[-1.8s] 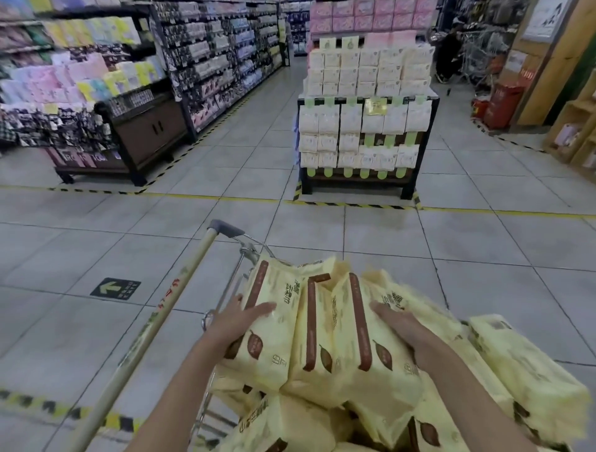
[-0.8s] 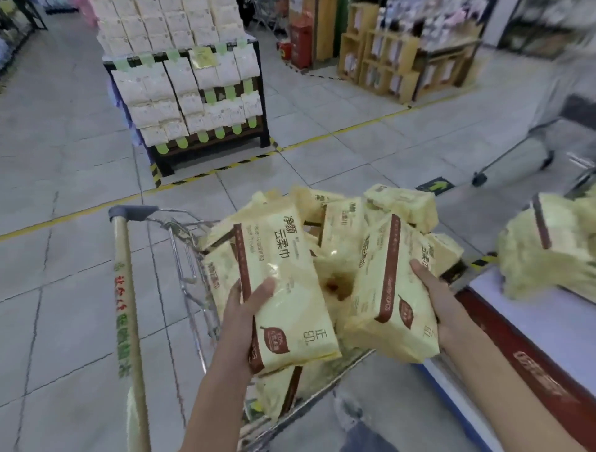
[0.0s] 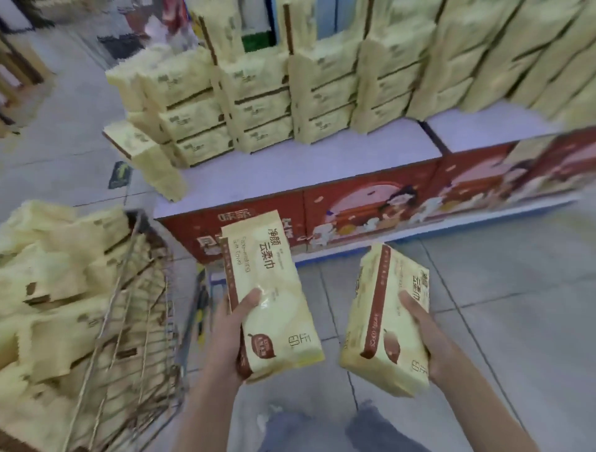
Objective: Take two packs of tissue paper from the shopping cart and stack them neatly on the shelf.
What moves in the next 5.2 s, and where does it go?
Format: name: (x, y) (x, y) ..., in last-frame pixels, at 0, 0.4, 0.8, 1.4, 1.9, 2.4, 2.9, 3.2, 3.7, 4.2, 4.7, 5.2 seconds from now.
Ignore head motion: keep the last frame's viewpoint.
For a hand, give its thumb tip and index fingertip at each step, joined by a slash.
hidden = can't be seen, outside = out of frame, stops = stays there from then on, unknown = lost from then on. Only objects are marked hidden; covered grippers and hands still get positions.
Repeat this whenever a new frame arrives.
yellow tissue pack: (271, 294) (434, 295) (467, 253) (572, 159) (582, 127) (522, 115) (512, 120) (511, 121) (509, 118) (513, 115) (511, 105) (522, 63)
yellow tissue pack: (388, 317) outside outside outside outside outside (548, 58) (559, 44) (551, 53) (541, 51) (575, 21) (575, 21)
left hand: (260, 296)/(260, 282) (435, 290)/(420, 278) (468, 243)/(452, 242) (583, 146)/(548, 155) (593, 115)/(553, 128) (525, 104)/(505, 117) (513, 111)/(495, 126) (512, 111)/(494, 128) (511, 109)/(493, 125) (515, 106)/(497, 122) (518, 95)/(493, 115) (551, 52)/(498, 72)
right hand: (393, 298)/(387, 297) (594, 355)/(557, 349) outside outside outside (551, 72)/(544, 51) (512, 113)/(497, 92) (516, 101)/(514, 79) (509, 88)/(502, 109) (502, 82)/(503, 98) (527, 76)/(523, 96) (547, 55)/(533, 76)

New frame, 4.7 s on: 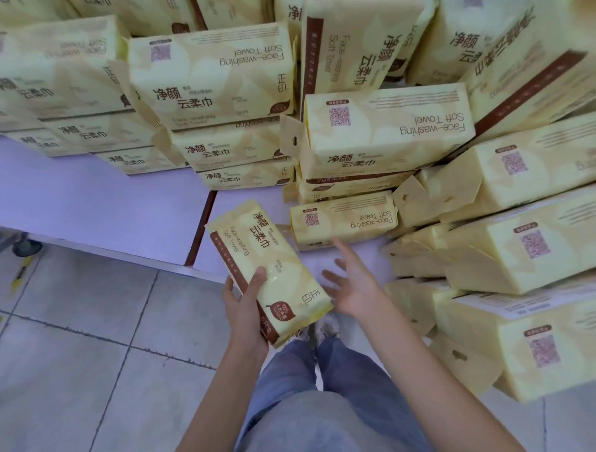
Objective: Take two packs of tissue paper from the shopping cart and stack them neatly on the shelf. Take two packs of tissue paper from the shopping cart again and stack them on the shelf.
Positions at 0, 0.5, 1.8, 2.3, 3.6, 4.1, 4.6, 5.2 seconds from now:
yellow tissue pack: (269, 272) (280, 226) (352, 209) (354, 208) hidden hidden hidden hidden
left hand: (266, 271)/(245, 270) (301, 249)/(236, 220) (316, 216)/(294, 208) (316, 217)/(294, 207) outside outside outside outside
right hand: (329, 237)/(322, 260) (345, 230)/(321, 249) (389, 196)/(384, 218) (384, 202)/(389, 218) (231, 451)/(224, 426) (124, 416)/(126, 398) outside/(1, 324) outside

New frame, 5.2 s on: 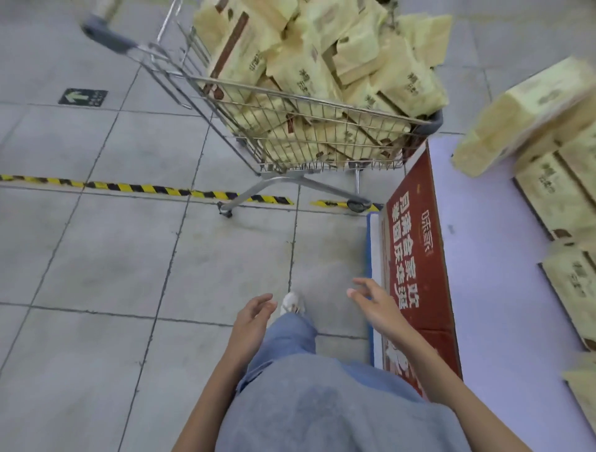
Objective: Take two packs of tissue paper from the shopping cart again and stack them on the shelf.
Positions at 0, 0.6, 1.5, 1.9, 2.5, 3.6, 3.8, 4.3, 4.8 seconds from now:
yellow tissue pack: (240, 47) (240, 47) (265, 74) (268, 71) (301, 79) (360, 197) (358, 244) (307, 354) outside
yellow tissue pack: (305, 75) (305, 75) (330, 83) (332, 76) (387, 77) (321, 252) (281, 299) outside outside
left hand: (272, 301)/(275, 294) (292, 121)/(293, 119) outside outside outside (357, 96)/(388, 110) (344, 165)/(388, 174) (258, 357)/(319, 359) outside
right hand: (347, 288)/(349, 278) (344, 149)/(345, 146) (323, 4)/(358, 14) (318, 1)/(360, 8) outside (330, 204)/(351, 241) (284, 270)/(293, 319) outside outside

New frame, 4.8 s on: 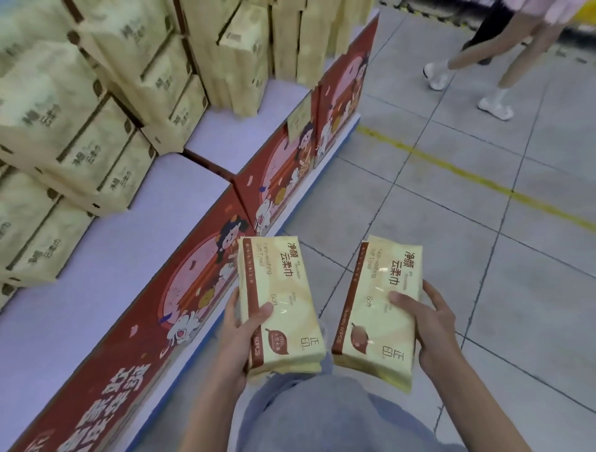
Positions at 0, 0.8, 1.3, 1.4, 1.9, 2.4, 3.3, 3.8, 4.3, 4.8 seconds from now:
yellow tissue pack: (280, 305) (360, 139) (315, 109) (304, 104) (273, 81) (281, 75) (277, 66) (291, 73) (276, 87) (273, 83)
yellow tissue pack: (380, 310) (425, 162) (359, 74) (338, 60) (250, 2) (236, 7) stops
left hand: (275, 314)/(251, 286) (362, 133)/(335, 137) (316, 99)/(290, 116) (304, 95)/(280, 114) (271, 71)/(255, 93) (281, 64)/(264, 90) (287, 59)/(274, 82) (244, 80)/(244, 106) (270, 99)/(254, 112) (268, 97)/(249, 108)
right hand: (387, 297)/(413, 275) (435, 137)/(449, 133) (361, 58)/(361, 33) (340, 47)/(335, 15) (264, 6)/outside (254, 4)/outside (296, 38)/(293, 74) (308, 67)/(287, 49) (288, 70)/(269, 57) (287, 70)/(271, 59)

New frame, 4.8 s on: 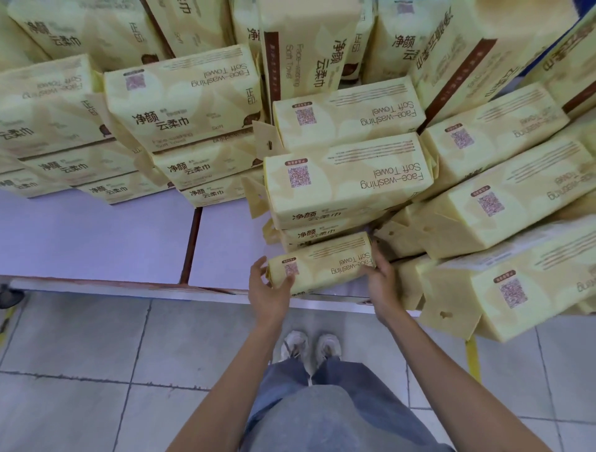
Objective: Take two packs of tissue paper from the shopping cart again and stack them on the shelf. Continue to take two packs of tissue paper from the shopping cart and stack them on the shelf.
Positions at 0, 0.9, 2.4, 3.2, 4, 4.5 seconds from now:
yellow tissue pack: (321, 264) (339, 255) hidden hidden hidden hidden
left hand: (291, 274)/(265, 257) (294, 274)/(278, 269) outside outside outside outside
right hand: (359, 268)/(364, 235) (344, 259)/(346, 260) outside outside outside outside

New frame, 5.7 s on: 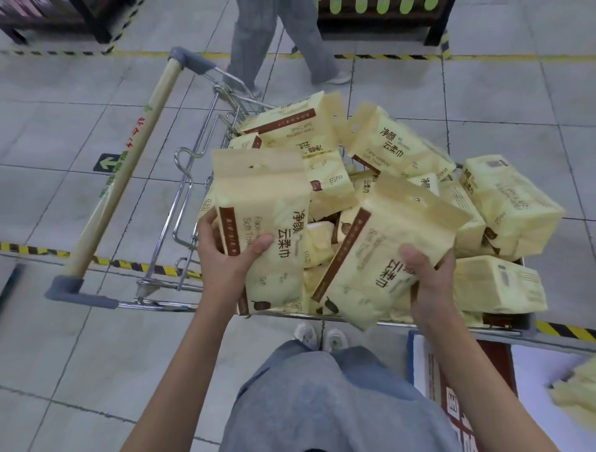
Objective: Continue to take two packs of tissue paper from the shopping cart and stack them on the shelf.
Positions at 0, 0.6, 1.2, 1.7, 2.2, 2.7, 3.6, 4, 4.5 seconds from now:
yellow tissue pack: (263, 231) (337, 252) (349, 298) outside outside outside hidden hidden hidden
yellow tissue pack: (386, 250) (466, 320) outside outside outside outside hidden hidden hidden
left hand: (274, 238)/(233, 210) (355, 244)/(332, 219) (356, 301)/(368, 270) outside outside outside unknown
right hand: (397, 251)/(418, 218) (497, 308)/(521, 291) outside outside outside outside unknown

